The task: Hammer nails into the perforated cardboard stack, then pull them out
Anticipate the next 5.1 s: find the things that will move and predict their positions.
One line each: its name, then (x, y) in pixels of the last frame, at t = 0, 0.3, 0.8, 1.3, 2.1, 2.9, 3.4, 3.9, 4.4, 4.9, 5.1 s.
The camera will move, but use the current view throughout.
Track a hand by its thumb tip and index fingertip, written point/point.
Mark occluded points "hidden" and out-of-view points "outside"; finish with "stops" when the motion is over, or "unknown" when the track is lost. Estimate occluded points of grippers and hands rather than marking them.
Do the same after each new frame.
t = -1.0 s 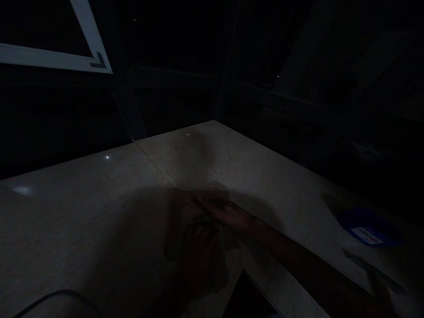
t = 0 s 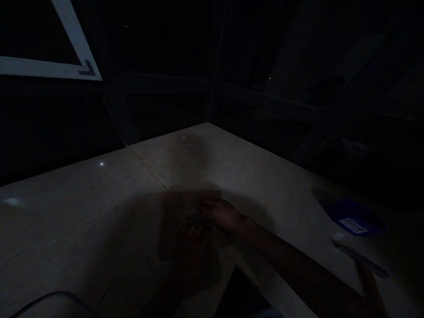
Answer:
right hand: (203, 217)/(198, 212) (203, 215)/(197, 216) (205, 219)/(198, 217) (203, 216)/(199, 217) (204, 224)/(197, 222) (221, 181)/(222, 183) (225, 179)/(222, 181) (197, 219)/(192, 219) (201, 220)/(184, 208) (198, 218)/(197, 217) (201, 217)/(193, 219)

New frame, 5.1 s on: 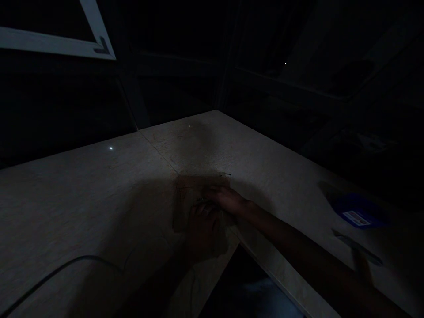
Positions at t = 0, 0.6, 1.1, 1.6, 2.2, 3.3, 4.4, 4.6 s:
right hand: (209, 199)/(202, 201) (208, 200)/(203, 202) (207, 199)/(204, 200) (208, 196)/(206, 199) (211, 197)/(207, 199) (212, 197)/(206, 201) (232, 167)/(228, 168) (210, 184)/(210, 186)

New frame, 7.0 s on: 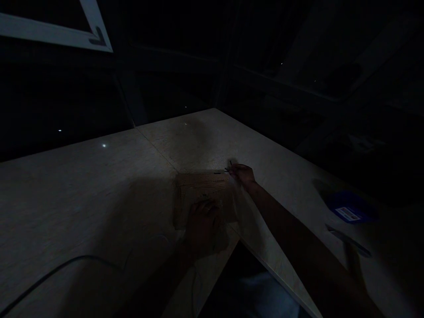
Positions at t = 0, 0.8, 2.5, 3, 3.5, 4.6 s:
perforated cardboard stack: (204, 207) (204, 207) (204, 207) (204, 208) (204, 213) (273, 226)
left hand: (217, 214)/(222, 210) (216, 214)/(219, 212) (214, 208)/(220, 203) (183, 191)/(175, 181) (189, 193)/(183, 186) (252, 204)/(241, 199)

